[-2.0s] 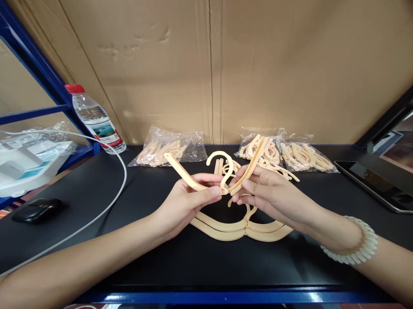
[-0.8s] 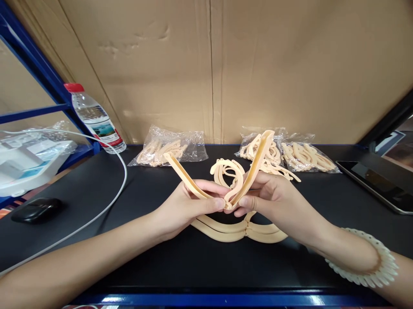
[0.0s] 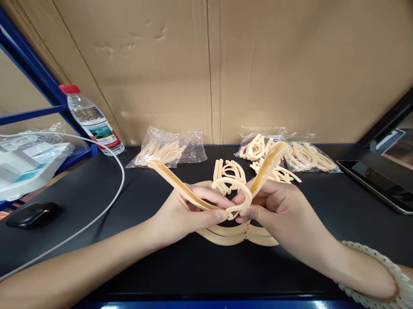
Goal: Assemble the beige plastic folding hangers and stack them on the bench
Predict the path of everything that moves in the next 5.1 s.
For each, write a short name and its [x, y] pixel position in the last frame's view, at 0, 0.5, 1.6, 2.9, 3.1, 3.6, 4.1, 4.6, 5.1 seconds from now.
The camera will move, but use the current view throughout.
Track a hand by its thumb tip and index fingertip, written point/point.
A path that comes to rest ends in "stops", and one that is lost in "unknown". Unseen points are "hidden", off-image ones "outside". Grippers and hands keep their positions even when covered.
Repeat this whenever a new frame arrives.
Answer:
beige plastic folding hanger: [230, 212] [232, 209] [229, 202] [249, 211] [252, 226] [251, 223] stops
left hand: [230, 216]/[239, 208] [230, 211]/[239, 206] [231, 203]/[231, 194] [214, 210]/[214, 200] [214, 226]/[212, 218] [213, 223]/[211, 215] [214, 223]/[214, 219] [214, 198]/[219, 198] [208, 176]/[209, 177]
right hand: [239, 210]/[233, 202] [239, 210]/[234, 201] [233, 205]/[236, 196] [297, 201]/[287, 197] [304, 213]/[292, 209] [300, 221]/[285, 216] [291, 219]/[282, 217] [288, 210]/[273, 201] [287, 138]/[286, 140]

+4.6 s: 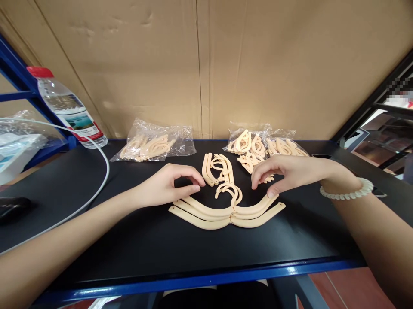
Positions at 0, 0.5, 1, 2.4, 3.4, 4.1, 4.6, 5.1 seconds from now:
beige plastic hanger hook: hidden hidden hidden hidden hidden hidden [235, 167] [232, 147]
left hand: [201, 189]/[206, 189] [195, 169]/[196, 170] [189, 164]/[191, 166] [193, 170]/[194, 170] [206, 170]/[214, 168] [220, 171]/[222, 172] [232, 160]/[235, 162] [199, 177]/[207, 177]
right hand: [267, 197]/[255, 191] [267, 133]/[266, 135] [278, 134]/[287, 126] [268, 137]/[277, 143] [252, 139]/[258, 161] [249, 142]/[255, 163] [233, 160]/[230, 173] [235, 158]/[233, 167]

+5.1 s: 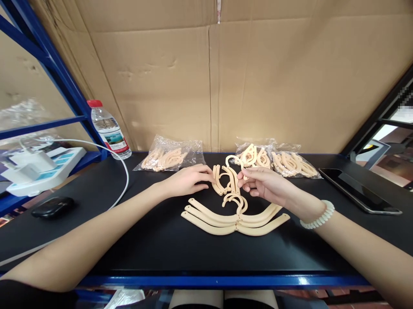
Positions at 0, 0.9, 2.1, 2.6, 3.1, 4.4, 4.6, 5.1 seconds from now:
beige plastic hanger hook: [237, 160] [239, 156] [239, 165] [238, 165] [239, 166] [243, 160] [250, 164] [247, 160]
beige plastic hanger arm: [214, 181] [209, 166] [201, 172] [201, 173] [201, 173] [207, 175] stops
left hand: [208, 186]/[215, 186] [210, 182]/[219, 182] [215, 184]/[223, 181] [219, 190]/[219, 183] [220, 188]/[220, 183] [210, 180]/[228, 182] [214, 180]/[226, 177] [217, 171]/[212, 163]
right hand: [240, 169]/[239, 178] [243, 168]/[238, 174] [235, 183]/[235, 187] [235, 186]/[234, 189] [234, 183]/[234, 187] [233, 180]/[235, 181] [230, 183]/[234, 181] [232, 182]/[234, 176]

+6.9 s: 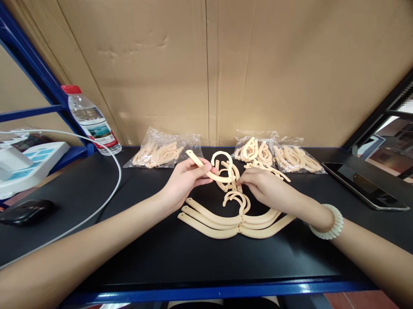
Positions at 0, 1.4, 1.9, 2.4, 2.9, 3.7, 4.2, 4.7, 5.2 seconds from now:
beige plastic hanger hook: [228, 158] [227, 156] [224, 153] [227, 155] [224, 154] [224, 152] [229, 157] [231, 163] [227, 167]
beige plastic hanger arm: [207, 170] [206, 169] [202, 166] [204, 167] [204, 165] [201, 164] [205, 167] [206, 168] [204, 165]
beige plastic hanger arm: [237, 175] [242, 174] [243, 157] [260, 165] [254, 163] [255, 161] [252, 161] [259, 169] [253, 164]
left hand: [213, 165]/[211, 166] [212, 163]/[210, 165] [210, 159]/[208, 161] [210, 160]/[209, 161] [209, 158]/[207, 160] [206, 156]/[205, 159] [213, 161]/[209, 162] [219, 163]/[216, 165] [216, 163]/[212, 164]
right hand: [248, 181]/[238, 188] [254, 176]/[248, 173] [266, 144]/[264, 148] [275, 138]/[271, 149] [262, 147]/[258, 156] [252, 155]/[250, 159] [239, 175]/[241, 172] [234, 182]/[233, 180] [237, 178]/[232, 177]

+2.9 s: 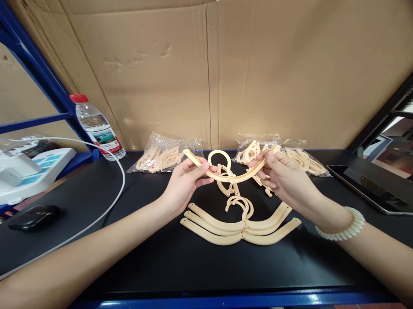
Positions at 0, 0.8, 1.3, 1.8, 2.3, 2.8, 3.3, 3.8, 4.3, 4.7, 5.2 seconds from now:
beige plastic hanger hook: [226, 158] [225, 156] [231, 162] [233, 167] [229, 172] [227, 172] [228, 173] [228, 173] [228, 176] [226, 181] [226, 181]
beige plastic hanger arm: [257, 167] [258, 165] [255, 165] [261, 174] [256, 168] [246, 170] [266, 176] [270, 170] [269, 169] [265, 171] [256, 174]
left hand: [212, 163]/[209, 165] [208, 161]/[207, 164] [215, 166]/[211, 167] [221, 168]/[218, 169] [218, 168]/[214, 168] [220, 171]/[216, 171] [217, 168]/[213, 168] [218, 169]/[214, 170] [218, 170]/[214, 170] [219, 173]/[215, 174] [221, 177]/[217, 177]
right hand: [264, 152]/[260, 160] [254, 159]/[253, 163] [241, 180]/[243, 176] [237, 187]/[235, 184] [239, 183]/[234, 182] [237, 186]/[232, 182] [238, 185]/[238, 179] [239, 183]/[238, 180] [241, 181]/[237, 181] [237, 185]/[236, 187] [236, 192]/[233, 188]

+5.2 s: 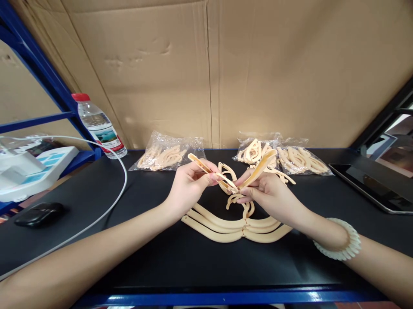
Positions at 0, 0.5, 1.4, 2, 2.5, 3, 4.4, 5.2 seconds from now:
beige plastic hanger hook: [227, 179] [232, 166] [220, 179] [222, 167] [238, 173] [233, 176] [233, 178] [234, 159]
beige plastic hanger arm: [208, 171] [205, 170] [206, 183] [202, 170] [198, 177] [197, 179] [200, 180] [201, 177]
beige plastic hanger arm: [257, 173] [258, 171] [265, 160] [266, 163] [270, 162] [271, 163] [264, 168] [258, 165]
left hand: [222, 175]/[218, 175] [220, 169]/[215, 170] [236, 192]/[235, 191] [235, 186]/[229, 184] [233, 186]/[231, 183] [233, 188]/[236, 185] [235, 197]/[234, 194] [236, 184]/[233, 183]
right hand: [237, 191]/[234, 186] [233, 184]/[239, 183] [240, 184]/[240, 176] [241, 182]/[241, 180] [242, 182]/[241, 178] [242, 183]/[243, 178] [237, 193]/[239, 188] [240, 184]/[242, 179]

